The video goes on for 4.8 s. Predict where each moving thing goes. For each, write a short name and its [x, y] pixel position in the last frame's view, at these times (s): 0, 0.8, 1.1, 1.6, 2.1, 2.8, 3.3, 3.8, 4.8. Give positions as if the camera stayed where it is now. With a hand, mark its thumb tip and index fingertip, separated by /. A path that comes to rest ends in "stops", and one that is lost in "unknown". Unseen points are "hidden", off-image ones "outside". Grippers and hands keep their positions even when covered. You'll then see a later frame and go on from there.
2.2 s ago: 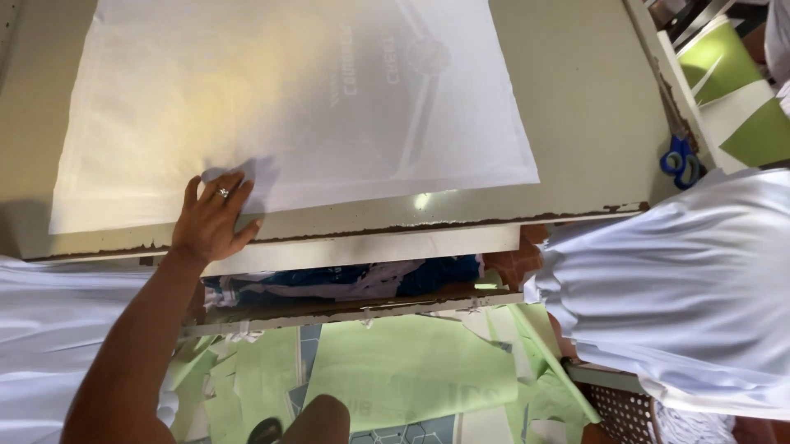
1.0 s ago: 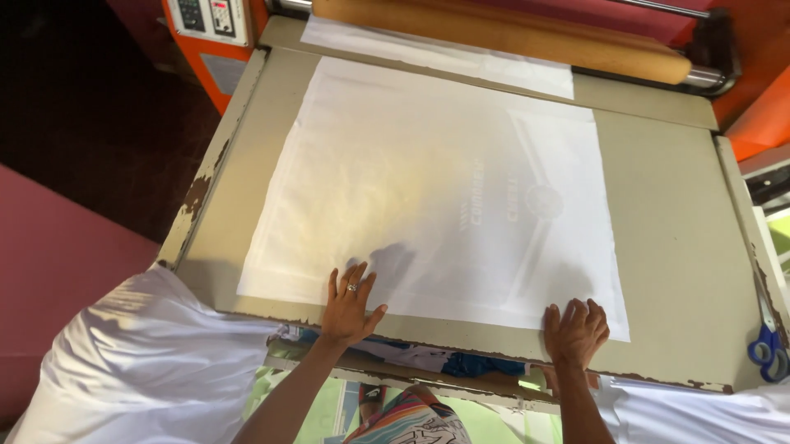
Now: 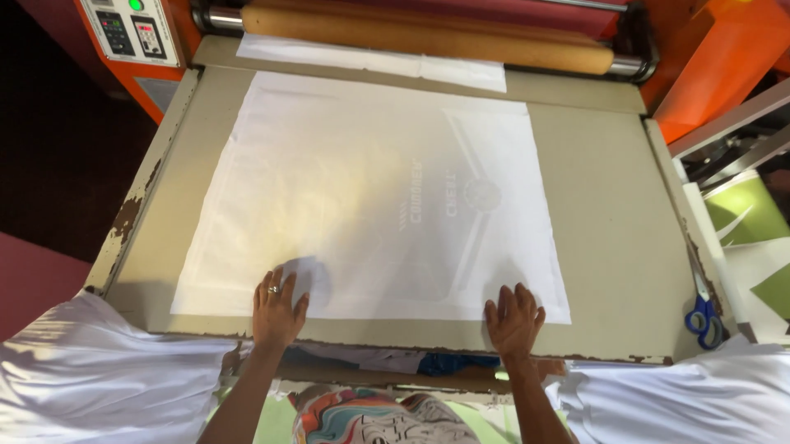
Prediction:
white fabric panel with faint print showing through: [383, 187] [376, 184] [372, 182] [375, 182] [375, 179] [355, 162] [355, 169] [355, 162] [356, 152]
left hand: [304, 292]/[292, 273] [287, 278]/[262, 256] [277, 274]/[255, 256] [274, 284]/[255, 253] [291, 277]/[261, 248] [285, 248]/[254, 221] [321, 244]/[302, 206] [321, 232]/[303, 195] [325, 221]/[305, 186]
right hand: [490, 300]/[504, 288] [480, 288]/[498, 279] [478, 285]/[497, 277] [480, 287]/[497, 275] [484, 276]/[500, 263] [455, 242]/[477, 234] [384, 230]/[407, 203] [382, 220]/[406, 194] [382, 209]/[405, 184]

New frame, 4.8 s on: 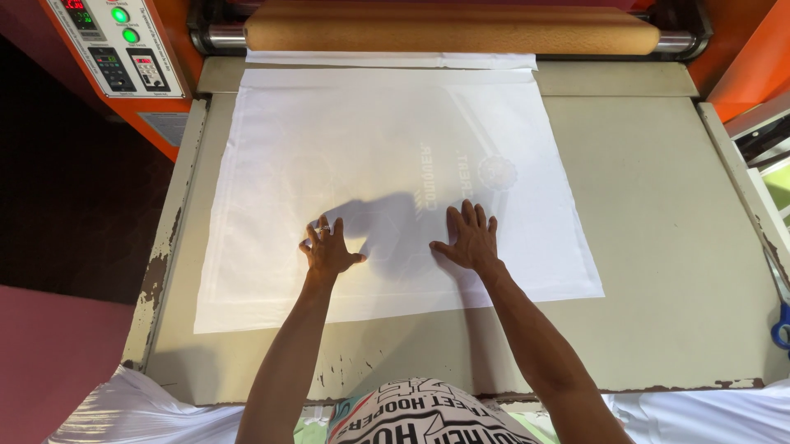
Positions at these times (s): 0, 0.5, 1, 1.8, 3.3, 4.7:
white fabric panel with faint print showing through: [393, 180] [392, 179] [393, 178] [392, 173] [399, 165] [398, 158]
left hand: [365, 259]/[338, 221] [365, 256]/[339, 218] [365, 256]/[339, 218] [367, 252]/[340, 214] [370, 240]/[344, 203] [370, 234]/[345, 197]
right hand: [429, 243]/[449, 210] [429, 242]/[450, 208] [428, 241]/[449, 207] [429, 238]/[449, 205] [434, 228]/[454, 195] [433, 219]/[452, 188]

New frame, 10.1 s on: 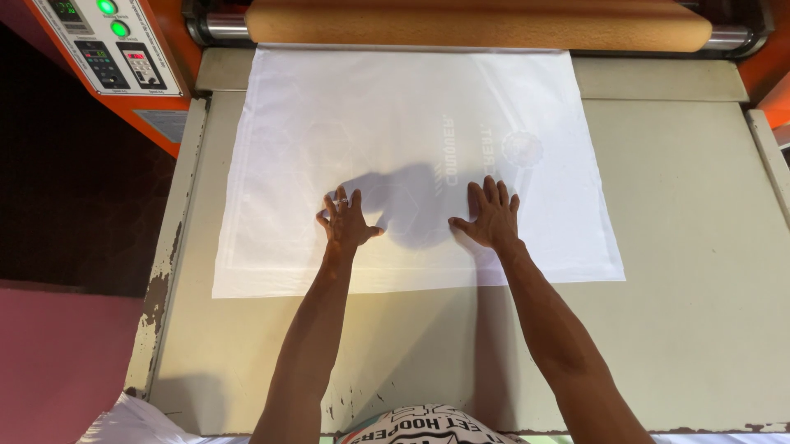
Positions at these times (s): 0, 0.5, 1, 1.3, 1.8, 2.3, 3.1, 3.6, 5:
white fabric panel with faint print showing through: [416, 153] [416, 154] [415, 131] stops
left hand: [383, 231]/[356, 191] [382, 231]/[356, 190] [337, 326]/[301, 297] [330, 362]/[300, 338] [336, 370]/[305, 344] [337, 404]/[304, 374] [631, 393]/[628, 359] [777, 422]/[770, 388] outside
right hand: [446, 218]/[471, 184] [446, 218]/[470, 184] [520, 321]/[548, 295] [532, 358]/[560, 335] [542, 371]/[568, 348] [529, 397]/[557, 370] outside outside outside

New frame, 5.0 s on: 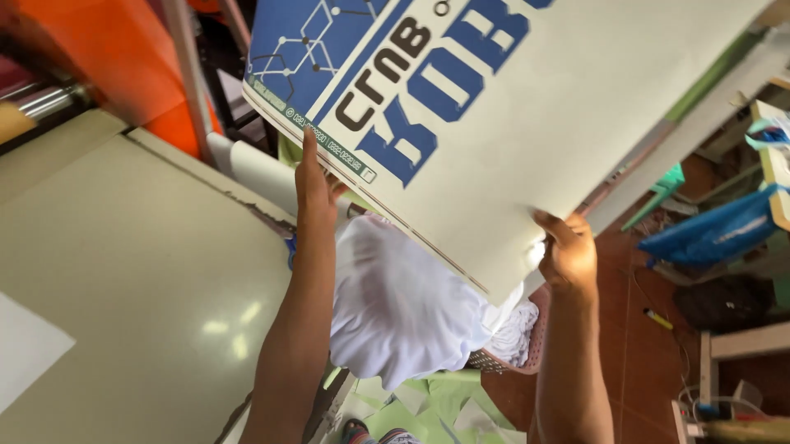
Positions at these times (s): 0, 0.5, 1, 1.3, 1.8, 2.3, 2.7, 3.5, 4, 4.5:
Robotics Club printed transfer paper: [531, 62] [491, 53] [480, 31] [269, 234] [22, 407] [63, 378] [52, 381] [35, 410] [77, 351] [77, 351]
plain white fabric panel: [407, 302] [407, 302] [407, 302] [407, 302] [407, 302] [407, 302] [407, 302] [407, 302] [407, 302] [442, 228]
left hand: [303, 126]/[316, 151] [200, 79]/[193, 73] [182, 120]/[139, 91] outside outside outside outside outside outside outside
right hand: [538, 216]/[539, 221] [562, 258]/[557, 215] [741, 62]/outside [458, 186]/[449, 179] [265, 315]/[269, 309] [237, 325]/[271, 318] [245, 335]/[255, 329] [222, 352]/[236, 324] [438, 246]/[445, 225] [455, 212]/[455, 212]

